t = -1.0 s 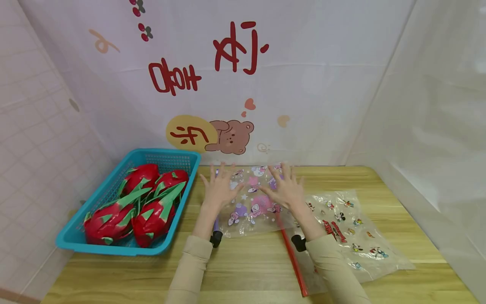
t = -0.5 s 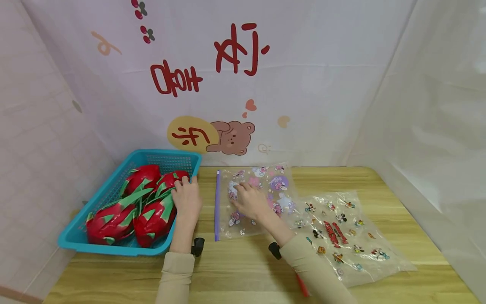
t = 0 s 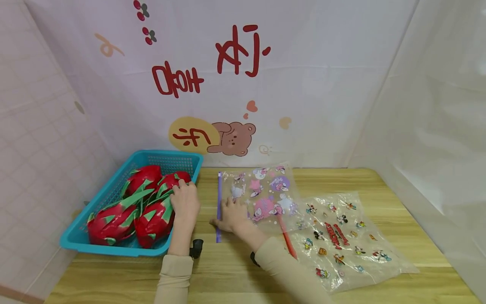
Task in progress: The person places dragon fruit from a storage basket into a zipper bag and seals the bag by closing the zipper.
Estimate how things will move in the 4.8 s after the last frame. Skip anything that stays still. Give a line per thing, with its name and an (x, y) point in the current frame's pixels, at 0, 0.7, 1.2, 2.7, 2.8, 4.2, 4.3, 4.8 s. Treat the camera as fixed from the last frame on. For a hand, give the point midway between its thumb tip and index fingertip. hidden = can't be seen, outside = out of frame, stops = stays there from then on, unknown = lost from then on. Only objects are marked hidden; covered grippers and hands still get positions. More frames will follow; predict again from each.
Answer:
clear cartoon-print bag with purple zipper: (256, 201) (257, 199) (259, 195) (258, 189) (257, 189) (253, 192) stops
left hand: (191, 191) (190, 192) (191, 193) (238, 206) (239, 209) (248, 219) (247, 219) (243, 221)
right hand: (217, 211) (226, 212) (240, 199) (268, 194) (270, 189) (276, 182) stops

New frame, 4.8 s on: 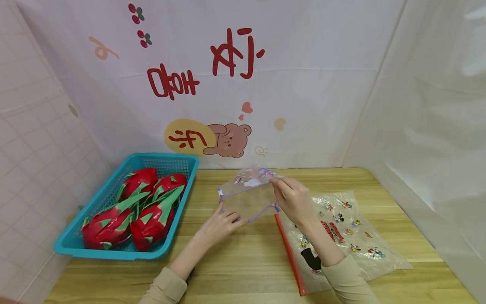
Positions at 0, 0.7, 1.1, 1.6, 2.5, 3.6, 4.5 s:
red dragon fruit with green leaves: (151, 225) (151, 225) (153, 223) (155, 220) (154, 221) (176, 199) (216, 214)
left hand: (241, 221) (238, 227) (194, 208) (166, 221) (168, 219) (180, 205) (225, 226)

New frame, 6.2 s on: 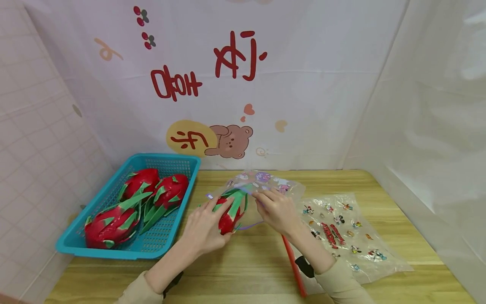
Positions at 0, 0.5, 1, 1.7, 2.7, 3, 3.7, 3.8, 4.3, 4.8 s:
clear cartoon-print bag with purple zipper: (256, 191) (257, 188) (262, 187) (262, 189) (265, 190) stops
red dragon fruit with green leaves: (226, 214) (231, 215) (236, 221) (239, 223) (242, 217) (245, 215) (247, 214) stops
left hand: (234, 217) (240, 221) (246, 231) (238, 229) (243, 218) (244, 221) (247, 221) (248, 220) (247, 214) (248, 215)

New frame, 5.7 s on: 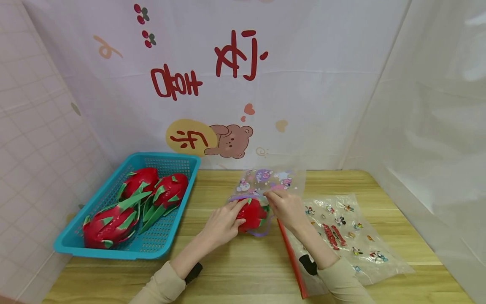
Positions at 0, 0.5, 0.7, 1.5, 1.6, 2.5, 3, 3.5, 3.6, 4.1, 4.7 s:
red dragon fruit with green leaves: (250, 215) (250, 215) (253, 215) (249, 211) (251, 211) (249, 204) (248, 201) (248, 198) (248, 198) (245, 193) (245, 192)
left hand: (248, 211) (250, 221) (252, 228) (255, 220) (258, 222) (259, 217) (258, 216) (255, 215) (257, 212) stops

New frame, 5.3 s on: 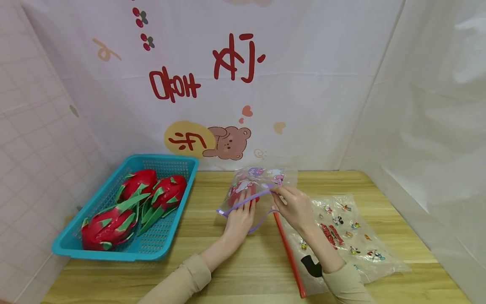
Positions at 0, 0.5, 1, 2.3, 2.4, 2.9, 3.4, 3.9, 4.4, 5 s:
left hand: (252, 206) (252, 203) (249, 202) (243, 201) (243, 204) (244, 220) (189, 171) (177, 185) (174, 189) (172, 181)
right hand: (273, 193) (272, 193) (270, 193) (265, 201) (265, 200) (265, 199) (266, 198) stops

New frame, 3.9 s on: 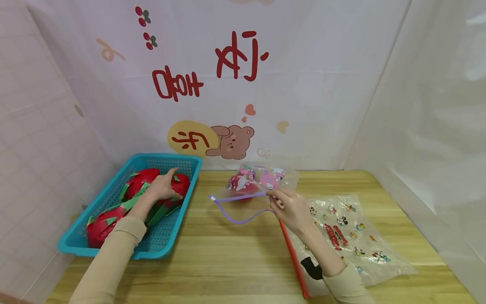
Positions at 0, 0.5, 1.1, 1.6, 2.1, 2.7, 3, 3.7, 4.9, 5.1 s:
red dragon fruit with green leaves: (174, 189) (174, 189) (172, 182) (178, 177) (183, 164) (212, 195) (225, 207) (244, 220) (252, 223) (253, 224)
left hand: (180, 184) (177, 188) (175, 180) (180, 179) (183, 167) (213, 205) (228, 219) (248, 230) (257, 234) (258, 235)
right hand: (270, 198) (270, 198) (271, 196) (272, 196) (272, 195) (273, 192) (272, 192) (271, 193) (267, 186) (268, 185)

